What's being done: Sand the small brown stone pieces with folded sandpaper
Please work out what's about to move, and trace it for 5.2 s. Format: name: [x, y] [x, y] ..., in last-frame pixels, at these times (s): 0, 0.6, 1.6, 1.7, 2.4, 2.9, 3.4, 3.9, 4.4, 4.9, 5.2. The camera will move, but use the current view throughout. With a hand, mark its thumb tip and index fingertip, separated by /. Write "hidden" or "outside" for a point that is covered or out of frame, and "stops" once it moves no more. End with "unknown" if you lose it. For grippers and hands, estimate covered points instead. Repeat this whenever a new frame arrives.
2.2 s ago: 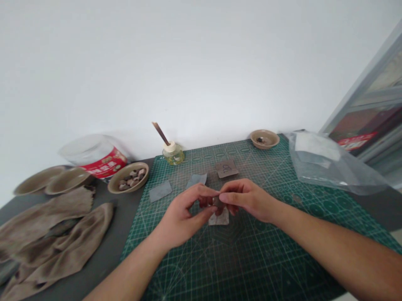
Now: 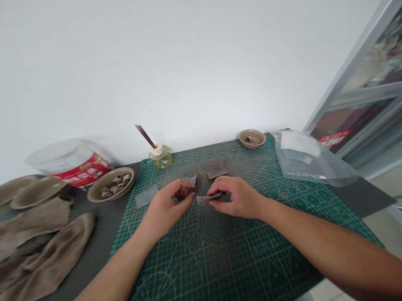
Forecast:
small brown stone piece: [193, 191] [186, 183] hidden hidden [191, 186] [194, 187] [187, 190] [183, 192] [189, 191] stops
small worn brown-and-white sandpaper square: [207, 199] [258, 130] hidden hidden [242, 164] stops
larger creased grey-brown sandpaper: [216, 170] [216, 170] [213, 160] [210, 165] [210, 181] [208, 180] [196, 195] [193, 200] [197, 190] stops
left hand: [194, 195]/[195, 192] [188, 187]/[185, 183] [192, 193]/[193, 190] [191, 193]/[192, 190] [189, 191]/[188, 188] [193, 193]/[188, 192] [189, 192]/[183, 197] [188, 192]/[184, 196] [188, 195]/[183, 197] stops
right hand: [214, 206]/[208, 201] [261, 141]/[259, 137] [215, 166]/[216, 167] [212, 166]/[215, 168] [205, 187]/[206, 180] [204, 189]/[199, 176] [207, 201]/[186, 185] [208, 202]/[184, 183] [201, 195]/[185, 181] [204, 201]/[185, 184] [201, 202]/[183, 185]

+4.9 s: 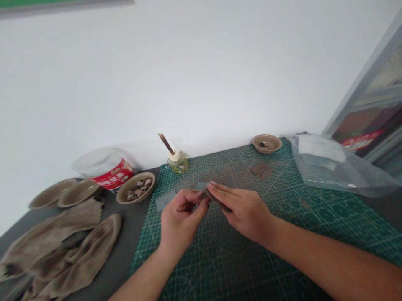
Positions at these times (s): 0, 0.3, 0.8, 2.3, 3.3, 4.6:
larger creased grey-brown sandpaper: [217, 200] [217, 198] [224, 188] [218, 205] [218, 206] [222, 196]
left hand: [206, 201]/[202, 204] [207, 201]/[202, 204] [207, 199]/[202, 192] [207, 202]/[205, 208] [208, 204]/[201, 210] [211, 198]/[209, 196]
right hand: [223, 207]/[205, 190] [220, 208]/[204, 190] [226, 191]/[215, 175] [222, 208]/[206, 191] [221, 208]/[205, 189] [221, 200]/[224, 192]

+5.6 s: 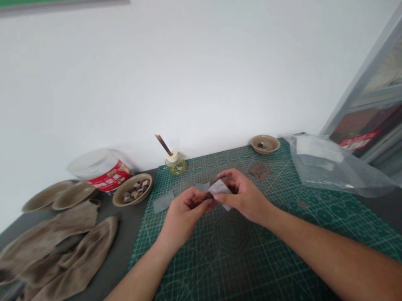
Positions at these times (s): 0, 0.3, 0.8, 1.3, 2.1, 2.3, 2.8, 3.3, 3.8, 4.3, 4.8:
small brown stone piece: [209, 196] [212, 198] [212, 201] [213, 203] [210, 202] [208, 202] [208, 202] [206, 202] [208, 206] [209, 204] [209, 202]
larger creased grey-brown sandpaper: [220, 191] [220, 191] [218, 191] [219, 190] [219, 197] [217, 199] [217, 200] [217, 203] [215, 202] [217, 199] [220, 197]
left hand: [213, 200]/[209, 201] [214, 205]/[208, 203] [213, 204]/[208, 208] [216, 208]/[210, 214] [214, 208]/[209, 197] [214, 208]/[210, 198] [211, 207]/[209, 199] [209, 206]/[207, 199] [214, 209]/[208, 205] [217, 210]/[209, 209] [211, 206]/[204, 203]
right hand: [217, 198]/[219, 181] [216, 198]/[218, 193] [215, 196]/[215, 196] [213, 197]/[213, 197] [215, 202]/[213, 197] [216, 202]/[212, 197] [217, 205]/[207, 201] [218, 206]/[209, 203] [219, 204]/[208, 202] [216, 205]/[217, 204] [220, 200]/[219, 198]

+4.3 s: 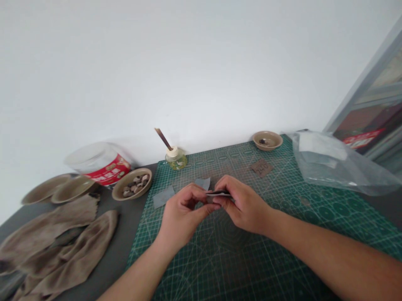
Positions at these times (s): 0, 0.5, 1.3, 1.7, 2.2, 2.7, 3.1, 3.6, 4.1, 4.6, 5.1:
larger creased grey-brown sandpaper: [218, 195] [221, 193] [218, 186] [222, 181] [218, 186] stops
left hand: [217, 206]/[210, 204] [212, 202]/[205, 198] [217, 205]/[210, 208] [212, 198]/[205, 203] [215, 203]/[208, 206] [216, 206]/[209, 209] [214, 204]/[207, 205] [216, 206]/[209, 206] [216, 206]/[208, 210] [215, 208]/[207, 214] [217, 210]/[210, 217]
right hand: [217, 201]/[217, 199] [220, 196]/[220, 194] [215, 192]/[217, 195] [220, 185]/[222, 189] [219, 191]/[224, 195] [218, 192]/[223, 196] [219, 194]/[225, 196] [218, 195]/[224, 196] [218, 197]/[222, 196] stops

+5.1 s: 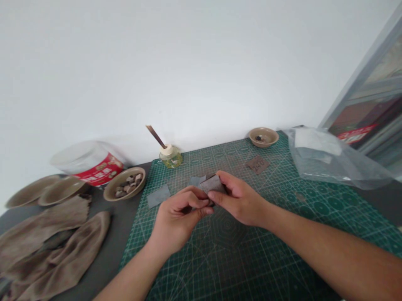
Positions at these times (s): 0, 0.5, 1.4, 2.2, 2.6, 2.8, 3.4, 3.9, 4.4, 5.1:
small brown stone piece: [210, 203] [210, 200] [207, 198] [205, 197] [204, 197] [205, 190] [205, 187] [205, 189] [196, 195] [196, 194]
larger creased grey-brown sandpaper: [212, 185] [214, 184] [212, 184] [212, 191] [212, 191] [219, 180] [218, 175] [217, 178] [206, 202] [206, 200]
left hand: [212, 209]/[205, 216] [211, 206]/[203, 212] [208, 204]/[202, 209] [207, 204]/[200, 208] [206, 202]/[197, 205] [202, 195]/[200, 188] [204, 191]/[201, 184] [206, 195]/[204, 186] [200, 197]/[198, 197] [201, 194]/[197, 194]
right hand: [212, 197]/[217, 196] [211, 195]/[214, 193] [210, 194]/[214, 196] [212, 197]/[206, 195] [212, 199]/[206, 196] [218, 188]/[217, 176] [213, 188]/[219, 170] [216, 187]/[219, 186] [217, 205]/[193, 189] [219, 204]/[197, 181]

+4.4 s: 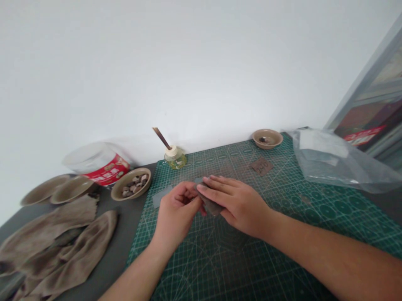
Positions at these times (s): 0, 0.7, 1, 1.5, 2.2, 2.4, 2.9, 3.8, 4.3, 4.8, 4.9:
small brown stone piece: [200, 196] [201, 195] [203, 191] [203, 187] [203, 189] [202, 192] [202, 196] [214, 197] [221, 210] [224, 210] [221, 210]
larger creased grey-brown sandpaper: [211, 203] [211, 201] [213, 195] [222, 181] [216, 198] [214, 199] [213, 203] [225, 220] stops
left hand: [204, 198]/[202, 197] [205, 195]/[201, 195] [201, 193]/[196, 189] [203, 193]/[200, 182] [204, 196]/[202, 196] [205, 198]/[200, 198] [206, 199]/[199, 206] [212, 204]/[214, 202] [216, 222]/[219, 211] [215, 227]/[218, 214] [216, 227]/[216, 215]
right hand: [222, 206]/[198, 189] [223, 205]/[202, 182] [224, 203]/[205, 180] [226, 185]/[214, 170] [223, 205]/[203, 184] [222, 206]/[202, 186] [223, 210]/[201, 188] [215, 203]/[214, 194] [227, 214]/[224, 212] [227, 218]/[227, 218] [226, 217]/[226, 217]

